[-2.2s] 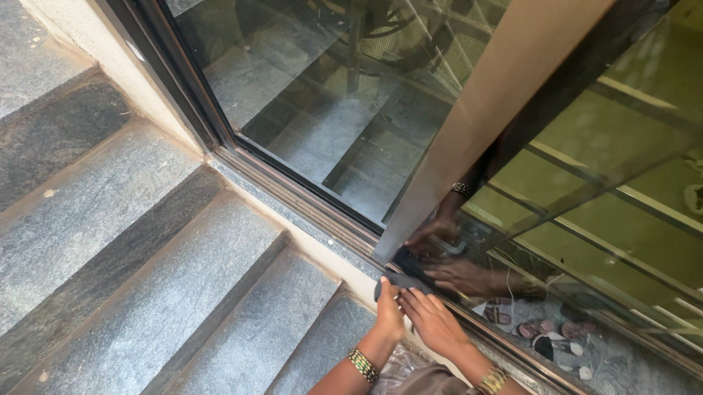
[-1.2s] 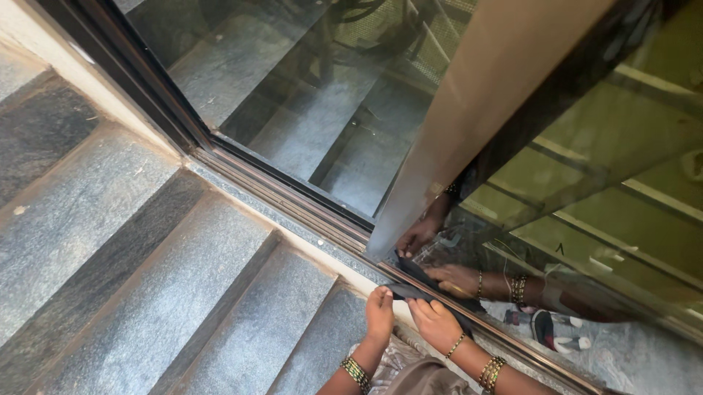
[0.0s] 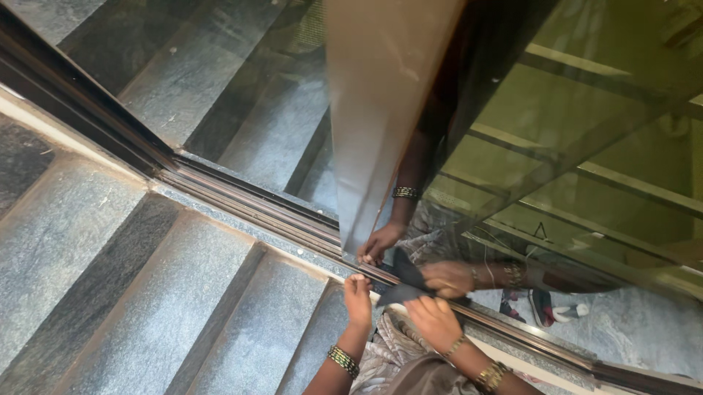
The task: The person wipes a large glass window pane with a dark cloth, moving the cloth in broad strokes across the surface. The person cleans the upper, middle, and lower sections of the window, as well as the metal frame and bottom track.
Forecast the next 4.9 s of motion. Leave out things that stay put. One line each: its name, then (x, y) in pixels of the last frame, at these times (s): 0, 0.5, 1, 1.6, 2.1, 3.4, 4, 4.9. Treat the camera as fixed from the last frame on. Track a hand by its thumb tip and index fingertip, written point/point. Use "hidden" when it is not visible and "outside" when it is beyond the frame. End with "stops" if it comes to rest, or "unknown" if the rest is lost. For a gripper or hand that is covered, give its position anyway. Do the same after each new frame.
dark cloth: (402, 294) (373, 272) (438, 306) (415, 290) (509, 336) (570, 361) (537, 355) (590, 370)
left hand: (362, 275)/(364, 276) (354, 270)/(360, 267) (374, 273)/(362, 273) (384, 276)/(368, 267) (402, 276)/(374, 266) (403, 272)/(376, 262) (413, 276)/(382, 265) (415, 265)/(393, 261)
right hand: (413, 314)/(404, 298) (373, 290)/(368, 276) (434, 320)/(430, 303) (416, 307)/(412, 291) (513, 338)/(517, 324) (575, 357)/(579, 353) (543, 344)/(555, 356) (614, 365)/(609, 363)

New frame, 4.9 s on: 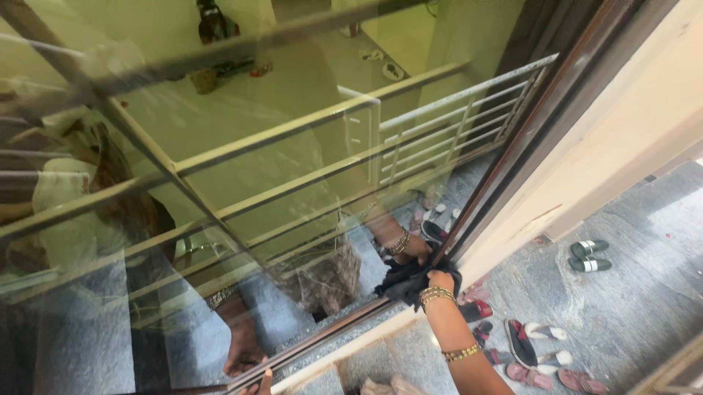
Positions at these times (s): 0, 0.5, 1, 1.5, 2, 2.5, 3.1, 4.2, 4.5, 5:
dark cloth: (428, 281) (446, 251) (472, 191) outside (524, 43) outside outside outside outside outside
right hand: (433, 263)/(432, 263) (432, 262)/(444, 246) (419, 201)/(421, 181) (540, 10)/outside (418, 141)/(443, 67) outside (337, 124)/outside outside outside outside

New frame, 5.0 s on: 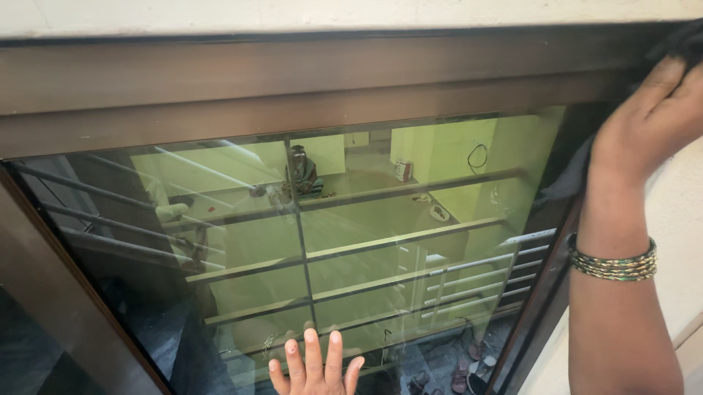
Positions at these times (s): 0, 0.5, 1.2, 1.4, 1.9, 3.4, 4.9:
dark cloth: (679, 46) (636, 60) (561, 77) (418, 93) (386, 110) (65, 371) (289, 164)
left hand: (361, 358)/(333, 331) (363, 358)/(335, 332) (360, 351)/(334, 325) (358, 350)/(331, 325) (356, 352)/(332, 324) (327, 376)/(315, 347) (328, 375)/(311, 346)
right hand: (673, 75)/(669, 74) (535, 102)/(589, 58) (458, 136)/(503, 86) (336, 164)/(366, 110) (304, 183)/(335, 119) outside/(60, 378) (253, 239)/(277, 162)

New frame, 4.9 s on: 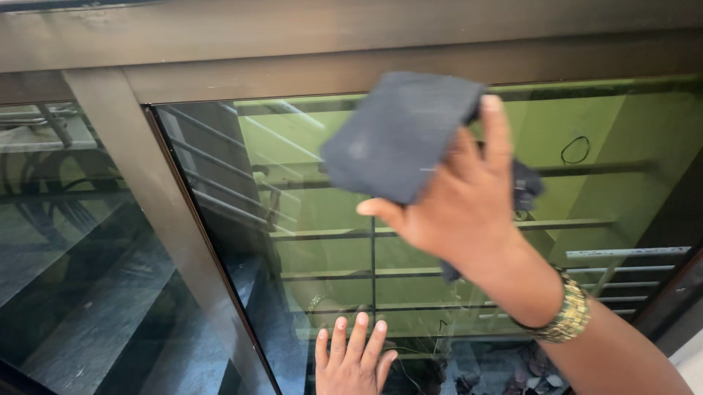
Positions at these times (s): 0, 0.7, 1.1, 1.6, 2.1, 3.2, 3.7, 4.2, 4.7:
dark cloth: (402, 134) outside (433, 257) (583, 266) (623, 328) (473, 314) (494, 312) (429, 277) (345, 320)
left hand: (393, 354)/(381, 323) (396, 355)/(382, 323) (399, 356)/(384, 325) (400, 357)/(384, 325) (400, 354)/(385, 322) (399, 351)/(386, 324) (378, 351)/(363, 324) (351, 355)/(323, 329) (342, 357)/(330, 333)
right hand: (359, 205)/(387, 132) (682, 178)/outside (398, 288)/(412, 260) (500, 276)/(529, 252) (552, 329)/(576, 313) (447, 310)/(468, 281) (466, 311)/(485, 290) (382, 292)/(398, 263) (344, 332)/(330, 313)

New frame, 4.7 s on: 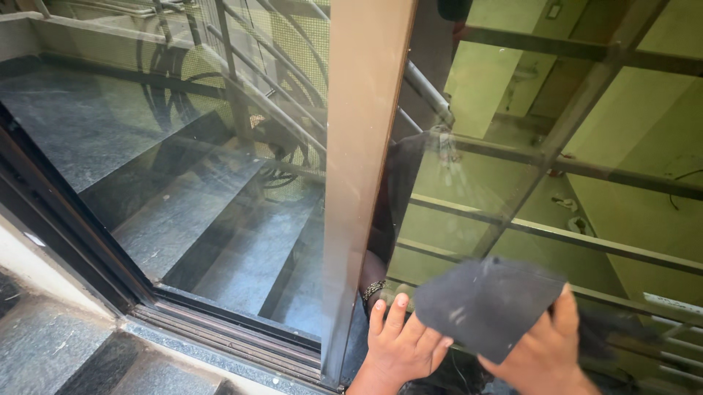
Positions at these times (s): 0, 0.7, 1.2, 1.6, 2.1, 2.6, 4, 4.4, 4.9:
dark cloth: (488, 305) (453, 268) (437, 229) (449, 116) (364, 300) (417, 346) outside outside outside
left hand: (448, 336)/(444, 309) (443, 368)/(412, 311) (436, 369)/(393, 313) (416, 367)/(376, 306) (384, 379)/(336, 328) (362, 325)/(325, 304) (354, 309)/(316, 285) (400, 308)/(365, 291) (481, 334)/(462, 295)
right hand: (479, 316)/(473, 292) (449, 304)/(438, 277) (423, 265)/(408, 233) (398, 171)/(405, 125) (364, 322)/(355, 294) (429, 377)/(415, 353) (644, 381)/(696, 379) (674, 388)/outside (556, 386)/(570, 381)

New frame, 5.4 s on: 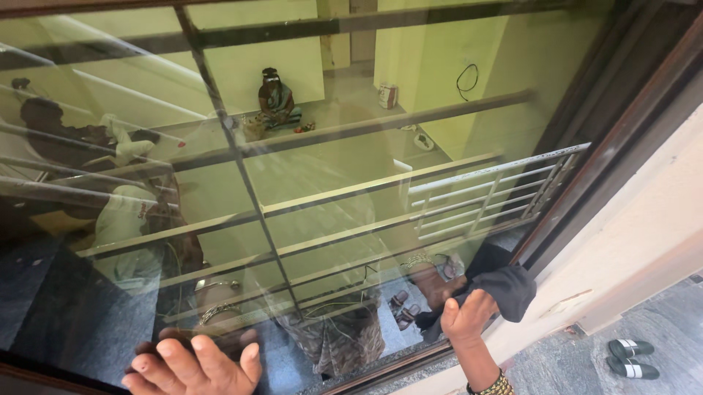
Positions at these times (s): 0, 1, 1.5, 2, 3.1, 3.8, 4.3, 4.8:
dark cloth: (501, 292) (466, 320) (449, 325) (417, 354) (438, 351) (433, 365) (454, 341) (445, 325)
left hand: (253, 345)/(195, 336) (233, 362)/(171, 356) (197, 364)/(157, 362) (215, 343)/(152, 333) (284, 354)/(237, 344) (281, 343)/(277, 354) (286, 340)/(276, 345) (289, 341)/(246, 334)
right hand: (450, 301)/(476, 284) (426, 323)/(444, 320) (413, 329)/(442, 320) (427, 335)/(435, 333) (459, 327)/(452, 322) (445, 345)/(446, 340) (466, 326)/(478, 304) (398, 337)/(415, 321)

